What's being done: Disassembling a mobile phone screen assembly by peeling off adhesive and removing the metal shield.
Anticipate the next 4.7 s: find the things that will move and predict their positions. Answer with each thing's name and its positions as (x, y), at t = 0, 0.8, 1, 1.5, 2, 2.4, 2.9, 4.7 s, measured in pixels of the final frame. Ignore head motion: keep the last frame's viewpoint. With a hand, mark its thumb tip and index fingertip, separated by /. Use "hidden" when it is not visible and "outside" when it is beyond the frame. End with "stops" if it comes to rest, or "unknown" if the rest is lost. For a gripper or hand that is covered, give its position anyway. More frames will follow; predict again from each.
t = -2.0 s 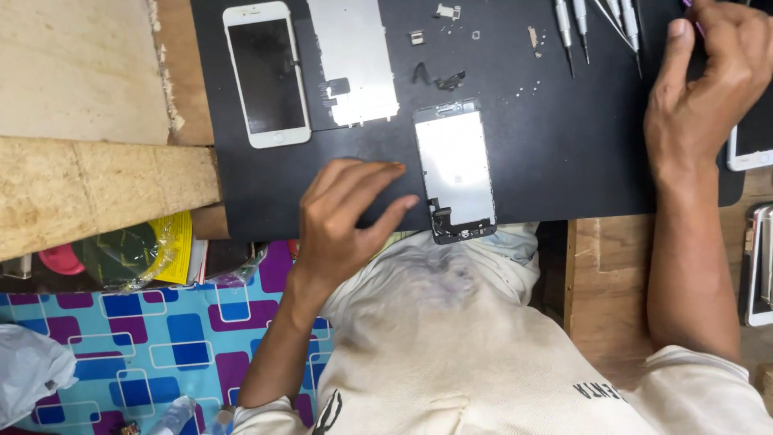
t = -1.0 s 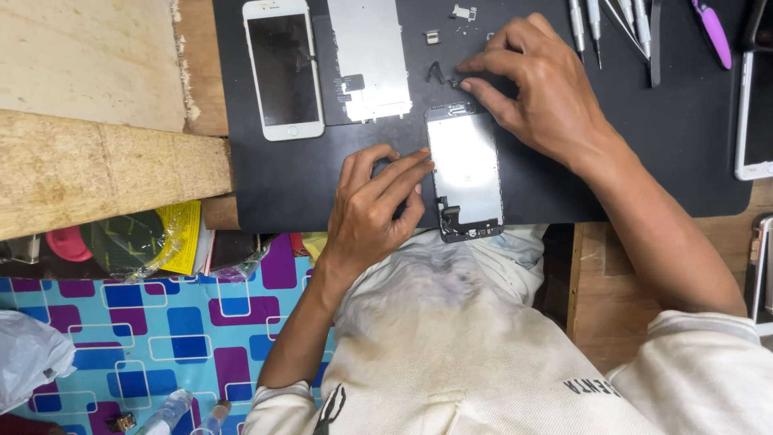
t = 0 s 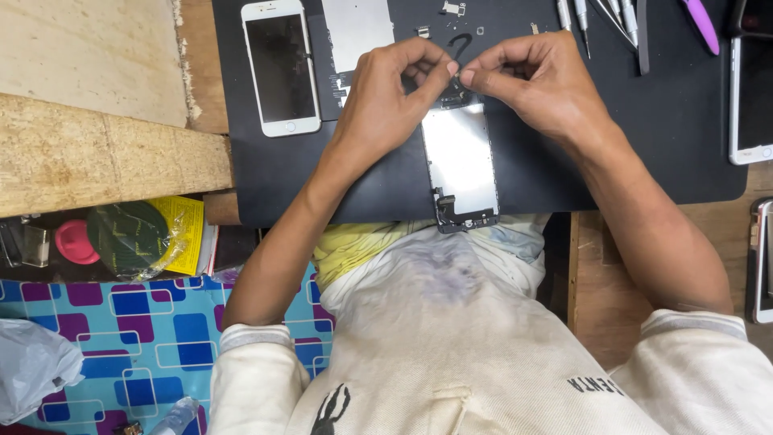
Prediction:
black front camera flex cable: (458, 65) (469, 66) (477, 68) (463, 66) (458, 69) (462, 63) (451, 69) (470, 68)
left hand: (452, 68)/(453, 76) (463, 69)/(467, 68) (467, 71)/(474, 74) (465, 53)/(469, 53) (422, 43)/(424, 31) (426, 184)/(415, 170) (415, 177)/(414, 169) (433, 180)/(425, 156)
right hand: (459, 77)/(463, 78) (499, 65)/(498, 45) (478, 68)/(486, 75) (479, 59)/(479, 57) (478, 65)/(483, 58) (512, 132)/(514, 116) (474, 74)/(461, 63) unknown

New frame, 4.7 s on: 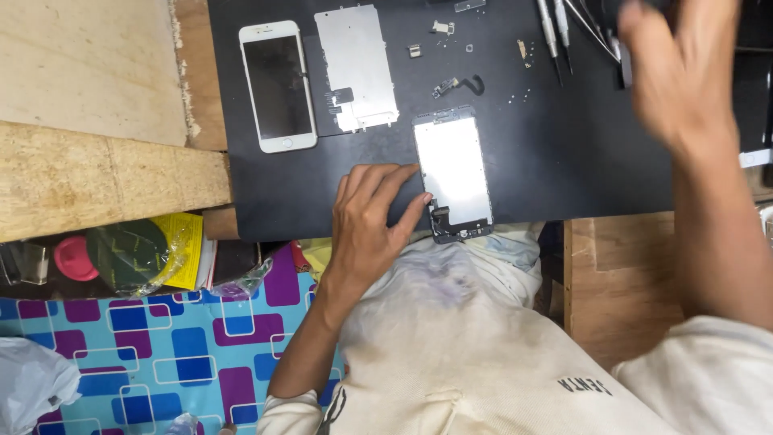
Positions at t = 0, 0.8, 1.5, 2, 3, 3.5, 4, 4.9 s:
phone screen assembly with silver back: (453, 174) (448, 177) (455, 141) (449, 151) (458, 151) (441, 168) (430, 180) (441, 181)
black rubber air blower with yellow tip: hidden (513, 173) (527, 151) (591, 123) (620, 55) hidden hidden hidden
left hand: (425, 193)/(417, 170) (412, 204)/(411, 169) (425, 163)/(433, 134) (428, 169)/(433, 141) (432, 173)/(436, 144) (425, 190)/(425, 157) (422, 204)/(411, 162) (427, 210)/(406, 169)

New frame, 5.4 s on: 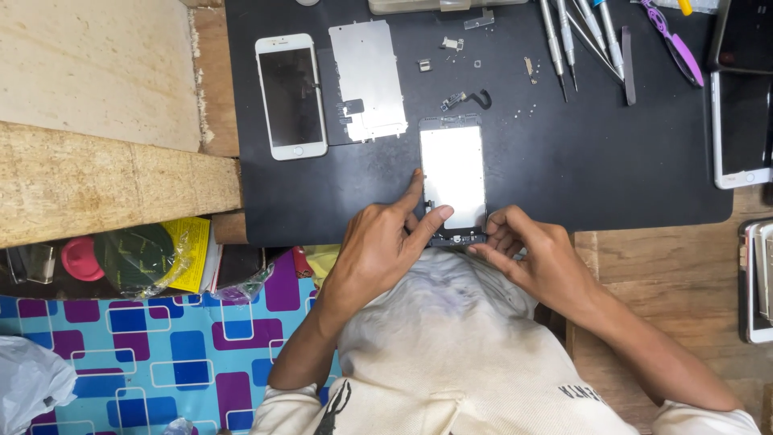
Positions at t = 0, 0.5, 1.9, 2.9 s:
black front camera flex cable: (467, 98) (464, 99) (473, 118) (473, 121)
left hand: (445, 211)/(418, 179) (430, 167)/(431, 152) (446, 136)/(449, 109) (455, 136)/(458, 117)
right hand: (478, 252)/(488, 231) (483, 104)/(498, 96) (497, 86)/(505, 90) (494, 125)/(502, 102)

